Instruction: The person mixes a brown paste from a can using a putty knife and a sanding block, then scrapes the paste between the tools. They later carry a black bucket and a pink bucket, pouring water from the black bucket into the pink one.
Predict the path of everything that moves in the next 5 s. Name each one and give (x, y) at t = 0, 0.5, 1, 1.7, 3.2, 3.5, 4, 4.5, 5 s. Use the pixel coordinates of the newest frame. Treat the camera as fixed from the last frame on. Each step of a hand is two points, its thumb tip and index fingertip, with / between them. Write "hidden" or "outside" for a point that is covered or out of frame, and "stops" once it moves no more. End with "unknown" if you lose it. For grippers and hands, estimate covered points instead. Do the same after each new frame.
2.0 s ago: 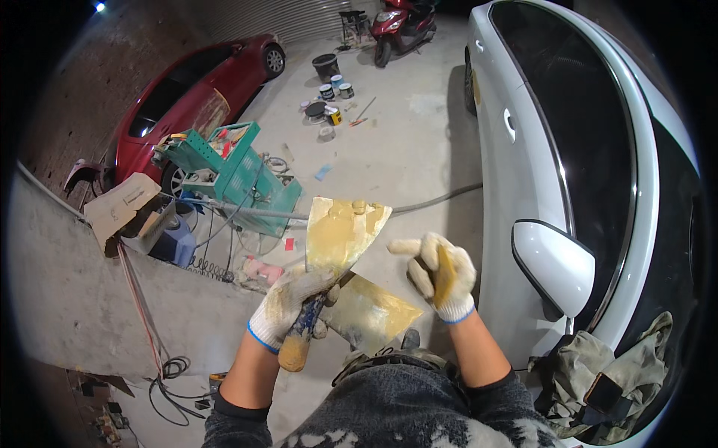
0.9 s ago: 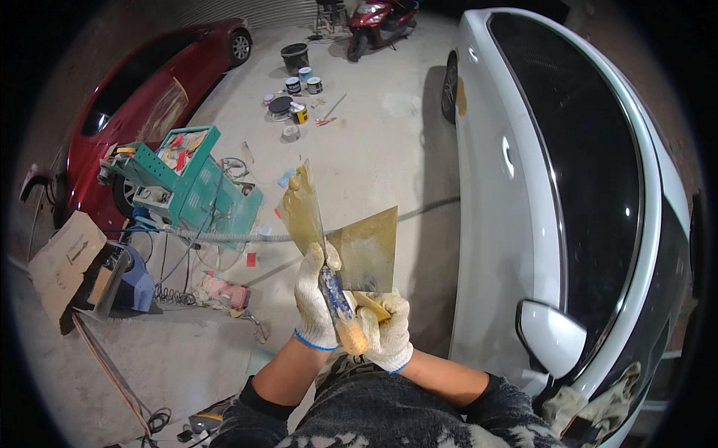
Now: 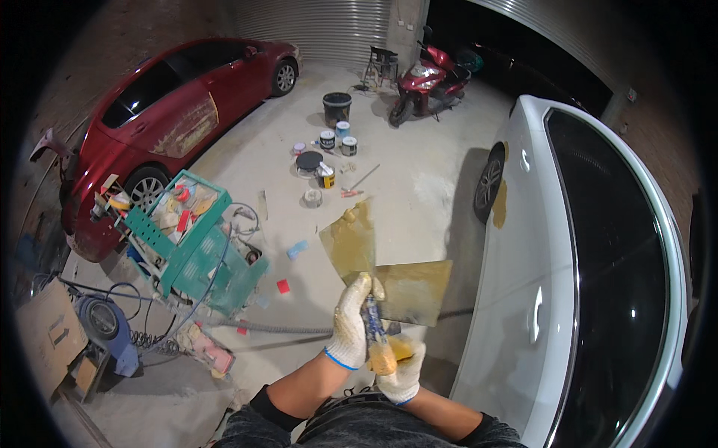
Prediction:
wide putty knife with blue and orange handle: (353, 253) (362, 144) (333, 121) (234, 94) (228, 80) (228, 78) (269, 117) (300, 147) (293, 148)
flat rectangular metal scraper: (412, 292) (406, 158) (367, 124) (256, 100) (245, 81) (240, 85) (283, 135) (298, 157) (299, 155)
small yellow plastic spreader: (401, 349) (400, 256) (394, 201) (314, 191) hidden hidden (305, 199) stops
left hand: (358, 281)/(371, 297) (370, 158)/(381, 165) (337, 128)/(346, 128) (237, 98)/(243, 98) (233, 80)/(234, 82) (235, 80)/(234, 82) (268, 118)/(268, 120) (297, 147)/(298, 149) (291, 149)/(289, 151)
right hand: (371, 356)/(393, 341) (399, 208)/(400, 201) (370, 149)/(375, 145) (302, 145)/(303, 148) (244, 81)/(246, 82) (241, 83)/(241, 87) (282, 133)/(284, 136) (296, 155)/(306, 158) (298, 154)/(307, 155)

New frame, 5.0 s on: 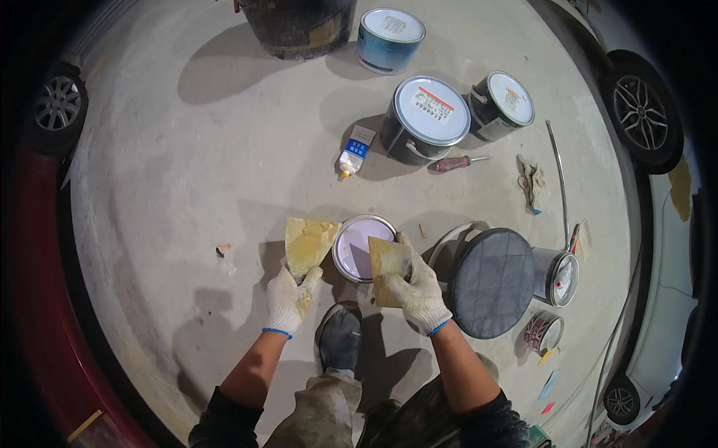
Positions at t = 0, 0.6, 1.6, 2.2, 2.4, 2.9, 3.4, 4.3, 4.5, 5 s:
wide putty knife with blue and orange handle: (306, 249) (296, 262) (314, 228) (302, 237) (300, 239) (296, 244) (303, 283) (332, 319) (333, 320) (338, 320)
flat rectangular metal scraper: (388, 270) (394, 268) (399, 255) (402, 255) (413, 260) (401, 264) (413, 276) (375, 316) (367, 321) (355, 262)
round lilac can lid: (365, 248) (365, 248) (360, 246) (349, 263) (349, 264) (348, 271) (338, 336) (336, 394) (341, 393) (349, 388)
left hand: (319, 269)/(302, 266) (312, 286)/(305, 275) (334, 255)/(328, 250) (325, 262)/(319, 258) (325, 264)/(320, 257) (322, 268)/(317, 261) (318, 315)/(319, 302) (331, 364)/(341, 346) (339, 362)/(345, 344) (340, 359)/(345, 344)
right hand: (389, 276)/(405, 237) (393, 272)/(394, 252) (401, 258)/(396, 249) (407, 254)/(399, 250) (414, 261)/(405, 253) (412, 260)/(400, 253) (413, 285)/(414, 270) (404, 321)/(370, 314) (395, 324)/(365, 316) (378, 279)/(369, 263)

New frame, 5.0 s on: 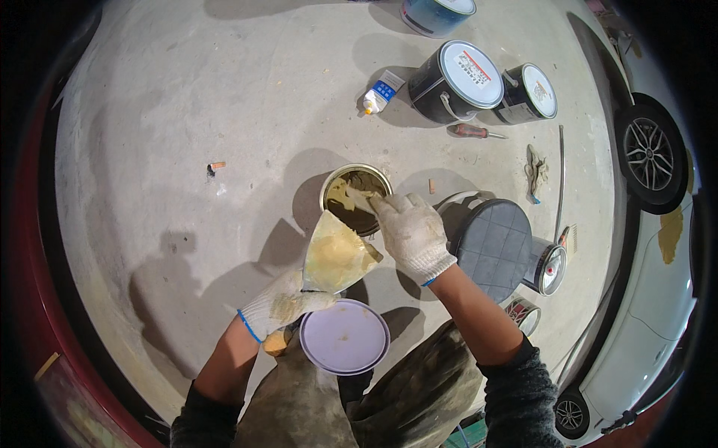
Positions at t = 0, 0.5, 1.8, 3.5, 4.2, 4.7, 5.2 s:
wide putty knife with blue and orange handle: (335, 259) (310, 246) (302, 228) (305, 163) hidden hidden hidden
flat rectangular metal scraper: (363, 199) (371, 194) (423, 217) (319, 208) hidden hidden hidden
round lilac can lid: (344, 335) (337, 321) (337, 297) (354, 192) (362, 203) stops
left hand: (332, 303)/(338, 288) (318, 288)/(321, 272) (313, 269)/(310, 249) (295, 184)/(304, 180) unknown
right hand: (385, 221)/(378, 203) (386, 203)/(394, 201) (432, 214)/(439, 209) (331, 206)/(344, 206) unknown

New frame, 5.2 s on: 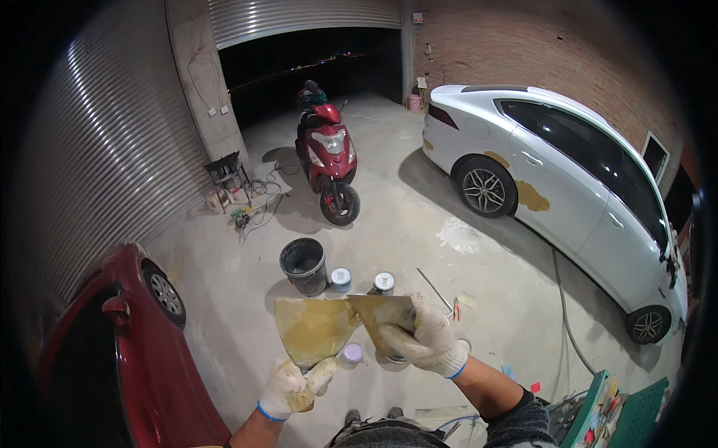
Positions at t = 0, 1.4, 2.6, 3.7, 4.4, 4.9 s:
wide putty knife with blue and orange handle: (313, 332) (297, 341) (323, 354) (490, 327) (557, 276) (582, 263)
flat rectangular metal scraper: (381, 321) (335, 357) (395, 311) (489, 337) (594, 298) (589, 291)
left hand: (331, 362)/(330, 362) (318, 377)/(315, 375) (342, 382)/(342, 389) (477, 362)/(478, 352) (556, 303)/(564, 283) (572, 268)/(578, 253)
right hand: (380, 328)/(384, 306) (341, 353)/(338, 334) (392, 316)/(399, 300) (494, 351)/(498, 338) (598, 297)/(594, 297) (592, 284)/(588, 290)

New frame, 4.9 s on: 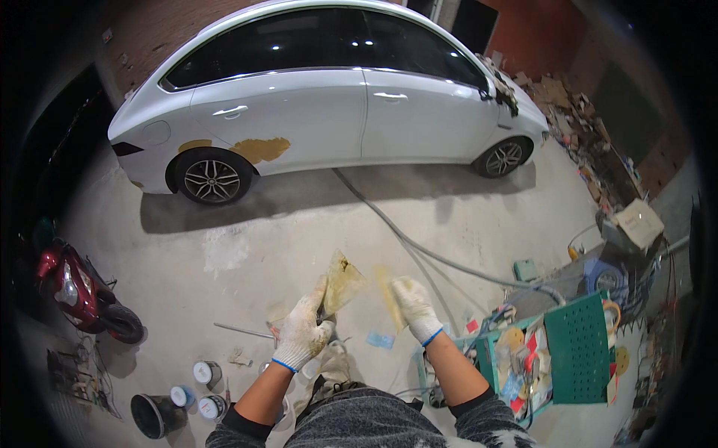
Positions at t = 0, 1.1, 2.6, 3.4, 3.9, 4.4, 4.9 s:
wide putty knife with blue and orange handle: (340, 286) (232, 253) (282, 191) (267, 183) (279, 208) (220, 211) (261, 209)
flat rectangular metal scraper: (388, 295) (254, 183) (275, 134) (295, 115) (264, 147) (285, 182) (252, 157)
left hand: (326, 313)/(321, 279) (243, 264)/(237, 257) (292, 215)/(275, 189) (285, 209)/(256, 183) (295, 222)/(280, 203) (246, 226)/(221, 208) (284, 215)/(267, 206)
right hand: (386, 286)/(387, 286) (258, 190)/(258, 181) (283, 148)/(275, 130) (298, 131)/(291, 119) (281, 159)/(274, 150) (292, 176)/(286, 175) (258, 163)/(241, 155)

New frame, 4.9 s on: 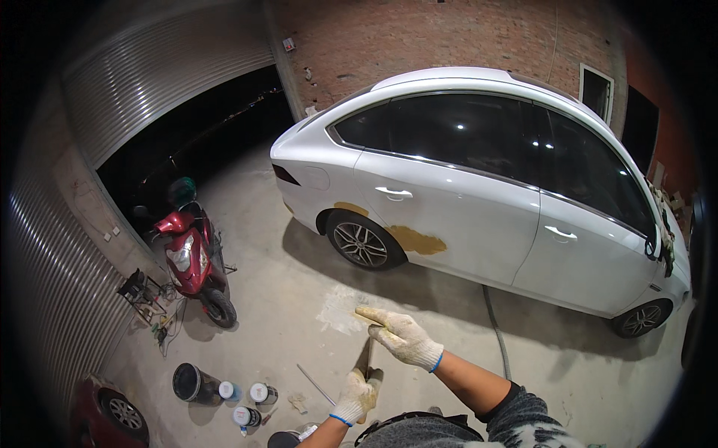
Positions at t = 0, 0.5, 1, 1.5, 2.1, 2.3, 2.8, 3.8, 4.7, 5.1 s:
wide putty knife with blue and orange handle: (365, 356) (349, 349) (322, 355) (377, 371) (326, 343) (332, 353) (338, 355) (316, 362) (340, 380) (342, 374)
flat rectangular metal scraper: (370, 319) (357, 328) (403, 363) (375, 340) (389, 340) (395, 335) (312, 381) (379, 350) (347, 344) (357, 338)
left hand: (381, 376)/(373, 354) (355, 372)/(344, 349) (343, 379)/(325, 353) (381, 397)/(377, 397) (331, 370)/(310, 343) (346, 374)/(324, 358) (353, 381)/(343, 371) (341, 379)/(340, 384) (359, 398)/(359, 398) (359, 389)/(360, 392)
right hand: (372, 331)/(360, 311) (367, 340)/(361, 325) (407, 363)/(402, 358) (384, 351)/(382, 342) (390, 346)/(383, 336) (394, 336)/(395, 330) (346, 378)/(331, 363) (381, 367)/(378, 355) (358, 359)/(357, 357) (362, 355)/(364, 350)

